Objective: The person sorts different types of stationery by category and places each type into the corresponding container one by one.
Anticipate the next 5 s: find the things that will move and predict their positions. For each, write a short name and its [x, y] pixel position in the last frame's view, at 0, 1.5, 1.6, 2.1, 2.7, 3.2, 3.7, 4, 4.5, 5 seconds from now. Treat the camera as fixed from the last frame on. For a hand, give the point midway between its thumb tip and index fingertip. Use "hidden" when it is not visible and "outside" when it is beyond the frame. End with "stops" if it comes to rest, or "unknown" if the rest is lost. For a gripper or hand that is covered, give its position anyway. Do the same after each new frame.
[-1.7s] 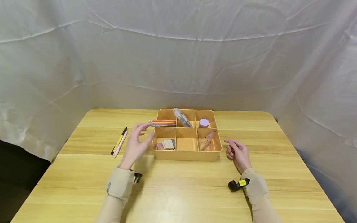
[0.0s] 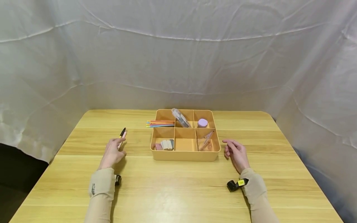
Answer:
pale pink pen: [121, 142] [126, 148] [126, 147] [119, 138] [118, 123] [128, 123] [163, 131] [171, 140] [173, 146] [173, 147]
left hand: [126, 146] [126, 149] [126, 149] [121, 136] [118, 127] [127, 124] [159, 133] [172, 140] [179, 146] [179, 147]

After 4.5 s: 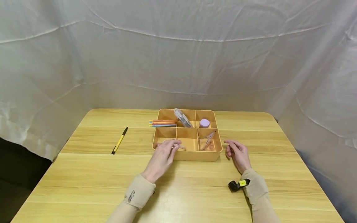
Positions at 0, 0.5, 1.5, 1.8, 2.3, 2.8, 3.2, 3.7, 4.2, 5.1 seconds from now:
pale pink pen: [175, 146] [175, 146] [185, 145] stops
yellow and black pen: [120, 141] [120, 141] [120, 141] [120, 141] [120, 141] [120, 141] [120, 140] [121, 141] [124, 143] [127, 129]
left hand: [181, 146] [181, 147] [154, 133] [135, 132] [130, 137] [128, 142] [128, 146] [124, 149] [121, 149] [121, 137]

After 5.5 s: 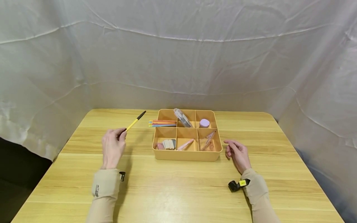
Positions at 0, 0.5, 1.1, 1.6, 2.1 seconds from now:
yellow and black pen: [133, 123] [150, 123] [171, 133] [178, 138] hidden
left hand: [126, 131] [143, 131] [163, 139] [172, 143] unknown

